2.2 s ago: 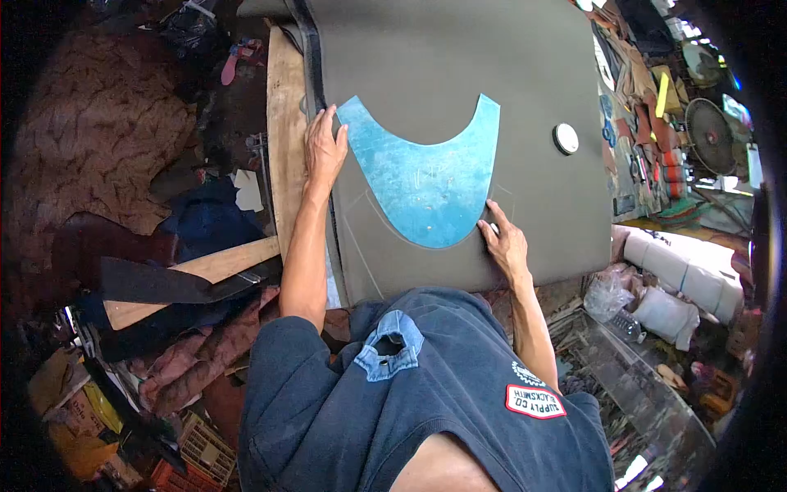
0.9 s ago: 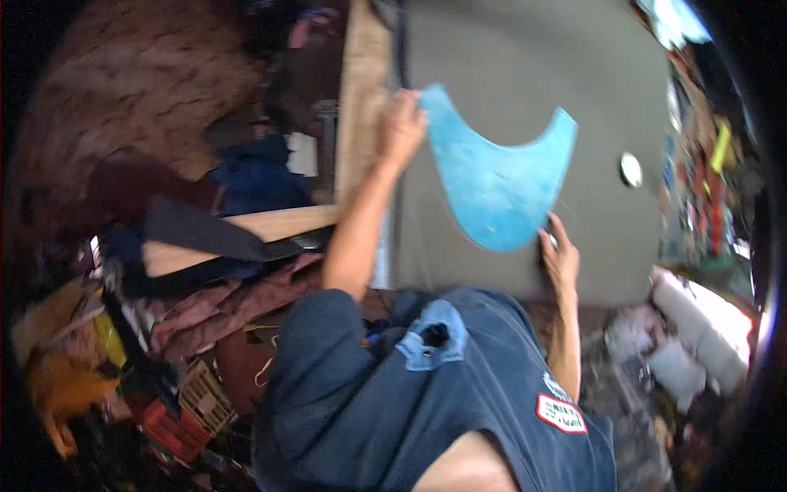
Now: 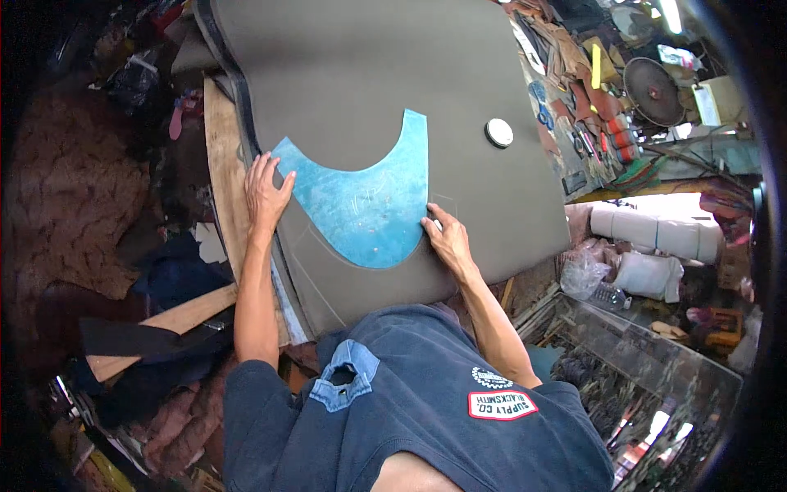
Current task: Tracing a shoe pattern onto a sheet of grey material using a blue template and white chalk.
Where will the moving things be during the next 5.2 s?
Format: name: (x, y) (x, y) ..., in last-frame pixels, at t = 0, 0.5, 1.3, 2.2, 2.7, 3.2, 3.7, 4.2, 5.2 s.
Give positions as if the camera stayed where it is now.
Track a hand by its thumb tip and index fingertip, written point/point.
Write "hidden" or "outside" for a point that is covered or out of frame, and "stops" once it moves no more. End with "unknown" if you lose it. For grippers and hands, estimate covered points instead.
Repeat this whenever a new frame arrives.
blue U-shaped template: (364, 214) (373, 215) (365, 213) (382, 211) stops
white chalk stick: (438, 224) (445, 223) (441, 214) (454, 211) (455, 216) (470, 229) (461, 245) (461, 236) (447, 228)
large grey sheet: (381, 135) (381, 135) (381, 135) (381, 135) (381, 135) (381, 135) (427, 223) (426, 214) (417, 246)
left hand: (291, 174)/(276, 159) (291, 170)/(275, 150) (303, 174)/(277, 152) (337, 291)/(301, 288) (335, 310)/(303, 315) (327, 309)/(293, 315) (334, 314)/(311, 306) (374, 334)/(366, 329) (355, 360)/(345, 361)
right hand: (428, 220)/(431, 206) (431, 219)/(434, 203) (433, 213)/(430, 198) (441, 209)/(432, 201) (438, 215)/(429, 213) (454, 227)/(443, 225) (454, 238)/(452, 231) (451, 230)/(451, 224) (435, 233)/(431, 223)

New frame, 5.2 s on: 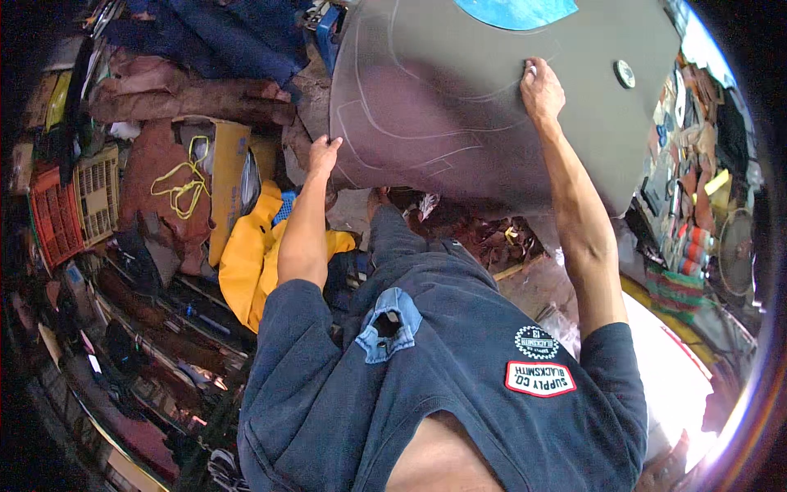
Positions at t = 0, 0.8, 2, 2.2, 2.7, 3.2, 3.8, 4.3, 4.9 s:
blue U-shaped template: (516, 10) (516, 10) (516, 10) (516, 10) (516, 10) (516, 10) (516, 10) (487, 7) (484, 9)
white chalk stick: (532, 70) (532, 67) (528, 71) (523, 69) (517, 70) (522, 82) (521, 92) (549, 70) (545, 57)
large grey sheet: (486, 92) (489, 86) (491, 82) (486, 80) (484, 68) (502, 72) outside stops
left hand: (332, 141)/(322, 141) (336, 139)/(321, 138) (335, 141)/(323, 139) (328, 145)/(317, 141) (324, 145)/(315, 141) (329, 142)/(320, 138) (453, 6)/outside (453, 36)/(449, 8) outside
right hand: (521, 59)/(523, 56) (523, 62)/(525, 57) (527, 67)/(528, 63) (522, 64)/(523, 60) (521, 68)/(522, 62) (525, 81)/(526, 71) (522, 86)/(524, 77) (541, 55)/(535, 56) (567, 43)/(545, 57)

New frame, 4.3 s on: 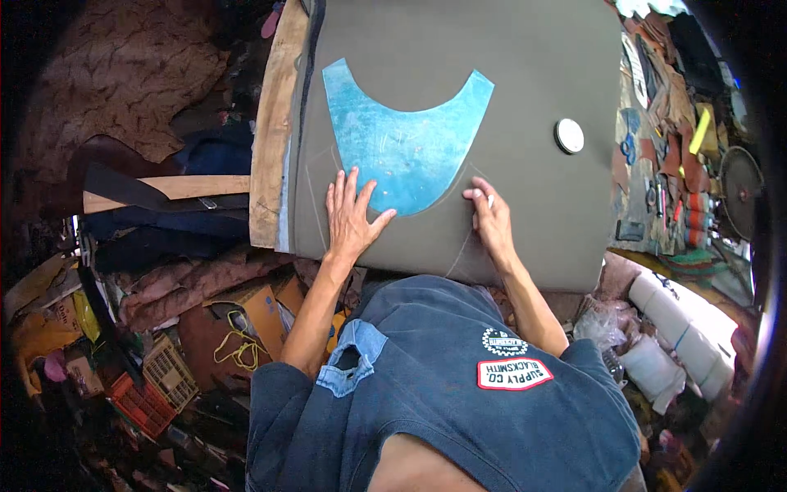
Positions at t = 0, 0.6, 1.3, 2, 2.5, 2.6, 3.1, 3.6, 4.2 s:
white chalk stick: (489, 200) (481, 188) (488, 165) (492, 166) (346, 56) (344, 59) (342, 63) (363, 55) (397, 102)
left hand: (390, 212)/(372, 182) (352, 130)/(336, 106) (343, 104)/(329, 70) (347, 106)/(335, 81) (376, 124)/(357, 90) stops
right hand: (476, 192)/(472, 182) (499, 158)/(482, 179) (473, 158)/(481, 145) (478, 157)/(486, 146) (344, 50)/(347, 56) (339, 54)/(345, 60) (341, 59)/(345, 63) (362, 50)/(367, 53) (394, 98)/(396, 99)

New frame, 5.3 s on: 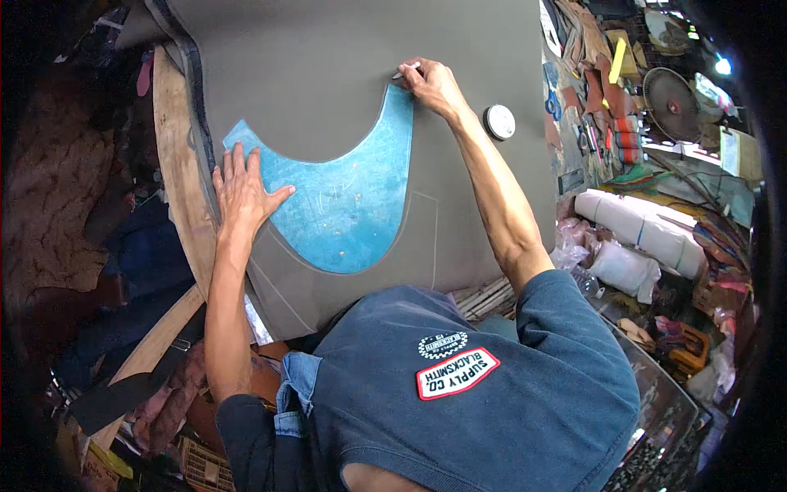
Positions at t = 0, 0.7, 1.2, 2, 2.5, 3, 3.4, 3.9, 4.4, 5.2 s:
blue U-shaped template: (334, 209) (333, 209) (331, 209) (367, 186) (383, 174) (361, 185) (348, 189) (340, 194) (342, 204) (363, 170)
white chalk stick: (406, 70) (431, 89) (420, 122) hidden hidden hidden hidden (402, 221) (436, 215) hidden
right hand: (405, 67)/(404, 71) (428, 90)/(426, 88) (418, 123)/(417, 119) (291, 230)/(274, 218) (237, 152)/(229, 139) (275, 211)/(266, 194) (342, 271)/(337, 261) (406, 220)/(402, 216) (430, 208)/(420, 205) (433, 161)/(427, 159)

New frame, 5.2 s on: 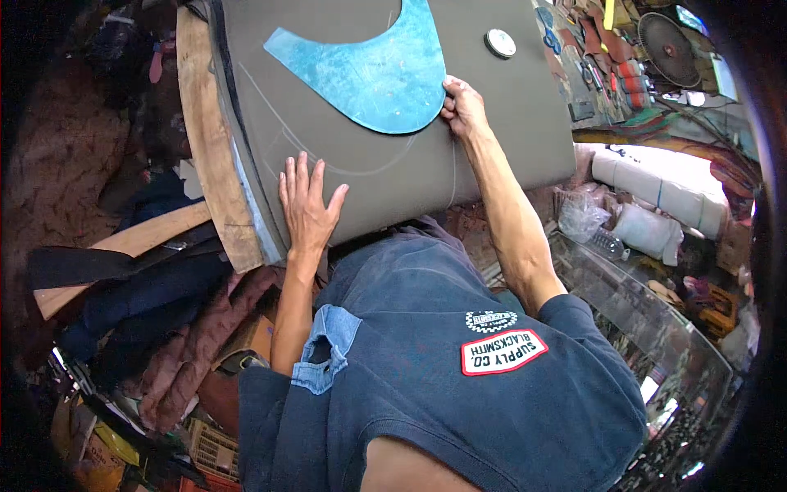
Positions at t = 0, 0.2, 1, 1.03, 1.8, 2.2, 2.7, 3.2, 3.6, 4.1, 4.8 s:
blue U-shaped template: (375, 79) (382, 79) (397, 78) stops
large grey sheet: (406, 145) (406, 145) (401, 120) (400, 121) (420, 184) (423, 213) (436, 208) (423, 162) (390, 113) (378, 22) (378, 22)
left hand: (342, 191)/(319, 165) (341, 261)/(332, 244) (368, 275)/(356, 272) (370, 275)/(358, 272) (358, 300)/(348, 297) (361, 315)/(351, 308) (368, 323)/(357, 315) (359, 317)/(352, 309) (336, 309)/(326, 305) (373, 326)/(363, 329) (336, 307)/(337, 305)
right hand: (442, 79)/(436, 78) (450, 80)/(444, 76) (454, 109)/(445, 100) (455, 108)/(446, 99) (466, 230)/(453, 224) (436, 324)/(421, 311) (418, 316)/(404, 301) (407, 284)/(394, 267) (399, 264)/(384, 243) (387, 223)/(385, 210) (364, 148)/(356, 136)

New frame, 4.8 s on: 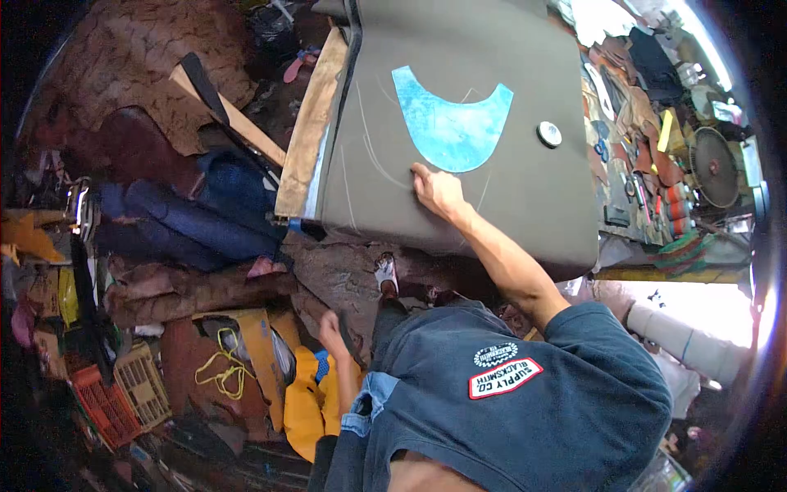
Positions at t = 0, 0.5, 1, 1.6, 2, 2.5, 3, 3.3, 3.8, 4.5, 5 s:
large grey sheet: (480, 172) (480, 172) (480, 172) (480, 172) (480, 172) (480, 172) (480, 172) (480, 172) (480, 172) (480, 172) (461, 97)
left hand: (334, 313)/(335, 312) (403, 176)/(403, 160) (398, 174)/(389, 153) (397, 177)/(373, 151) (405, 176)/(388, 147) (402, 176)/(377, 157) (386, 177)/(363, 161) (380, 177)/(357, 160) (385, 152)/(362, 134) (381, 146)/(361, 129) (350, 128)/(344, 130)
right hand: (423, 176)/(421, 167) (416, 183)/(418, 171) (519, 192)/(522, 180) (532, 199)/(537, 181) (540, 198)/(539, 182) (550, 191)/(548, 177) (557, 186)/(558, 174) stops

